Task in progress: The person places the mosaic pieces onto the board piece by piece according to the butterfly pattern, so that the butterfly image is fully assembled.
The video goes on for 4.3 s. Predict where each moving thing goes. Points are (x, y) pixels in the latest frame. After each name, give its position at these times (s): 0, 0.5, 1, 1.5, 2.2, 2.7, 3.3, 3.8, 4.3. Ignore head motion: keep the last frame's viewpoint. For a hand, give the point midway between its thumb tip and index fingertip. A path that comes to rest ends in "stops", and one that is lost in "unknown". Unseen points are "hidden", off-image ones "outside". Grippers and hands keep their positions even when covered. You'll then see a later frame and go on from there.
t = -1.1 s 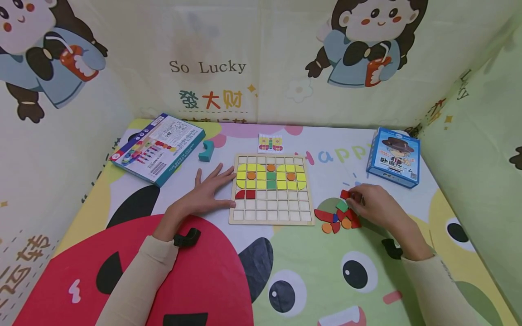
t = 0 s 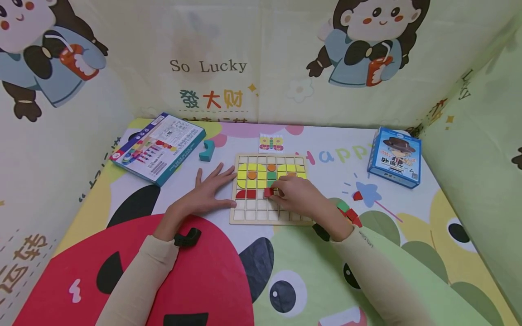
green square tile: (343, 206) (343, 206) (343, 206) (342, 206) (342, 206) (338, 199) (339, 197) (319, 191) (279, 191)
right hand: (271, 198) (264, 199) (266, 199) (307, 198) (348, 213) (344, 206) (344, 205) (322, 197) (283, 198)

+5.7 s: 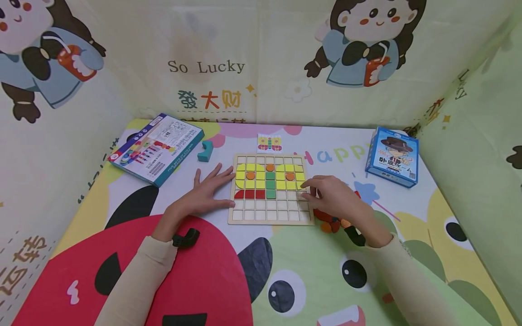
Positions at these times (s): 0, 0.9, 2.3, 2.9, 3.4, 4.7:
red square tile: (325, 216) (323, 209) (282, 194) stops
right hand: (302, 196) (325, 215) (284, 201) (283, 200) (316, 196) (350, 212)

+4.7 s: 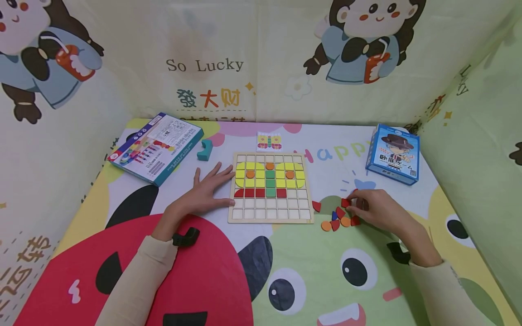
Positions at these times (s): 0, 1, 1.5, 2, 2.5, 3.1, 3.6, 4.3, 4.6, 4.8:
red square tile: (346, 203) (313, 193) (292, 193) stops
red quarter-circle tile: (316, 206) (316, 206) (316, 206) (316, 206) (316, 205) (317, 201) (316, 202) (316, 198) (308, 193) (303, 192)
right hand: (350, 210) (316, 200) (292, 199) (299, 198) (317, 208) (317, 206) (319, 209) (315, 203) (305, 198) (301, 198)

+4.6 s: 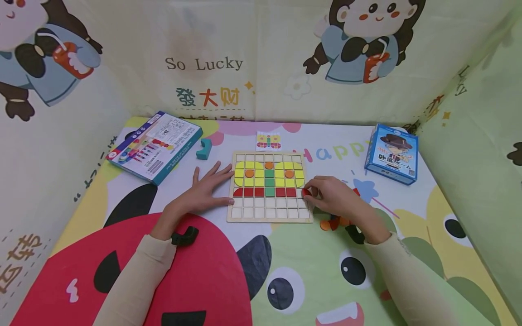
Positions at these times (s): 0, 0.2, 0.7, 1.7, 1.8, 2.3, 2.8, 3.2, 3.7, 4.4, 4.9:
red quarter-circle tile: hidden hidden hidden (338, 211) (338, 211) (338, 211) (333, 208) (331, 206) (330, 204) (292, 197) (250, 200)
right hand: (305, 198) (300, 197) (300, 198) (337, 218) (339, 218) (341, 215) (340, 212) (337, 212) (336, 211) (296, 205) (254, 207)

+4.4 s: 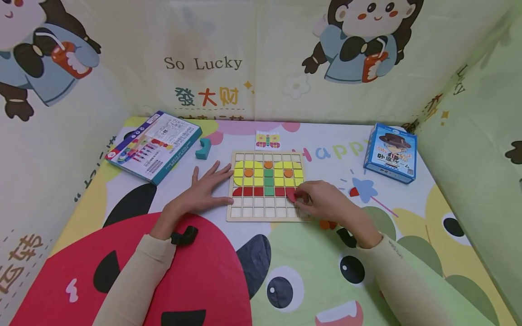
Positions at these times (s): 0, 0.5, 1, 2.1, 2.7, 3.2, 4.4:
red quarter-circle tile: (291, 197) (250, 199) (238, 200) stops
orange round tile: (324, 225) (324, 225) (324, 225) (324, 225) (324, 225) (324, 225) (309, 208)
right hand: (295, 204) (253, 207) (238, 205) (236, 206) (251, 204) (303, 210) (309, 214)

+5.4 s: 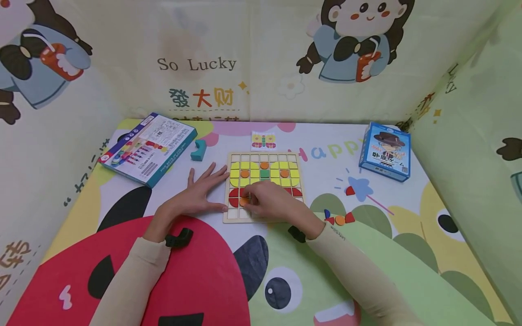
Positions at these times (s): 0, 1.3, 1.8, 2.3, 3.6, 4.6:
red quarter-circle tile: (330, 221) (330, 221) (330, 221) (330, 222) (326, 222) (265, 203)
right hand: (241, 206) (272, 208) (317, 208) (332, 229) (329, 228) (267, 208)

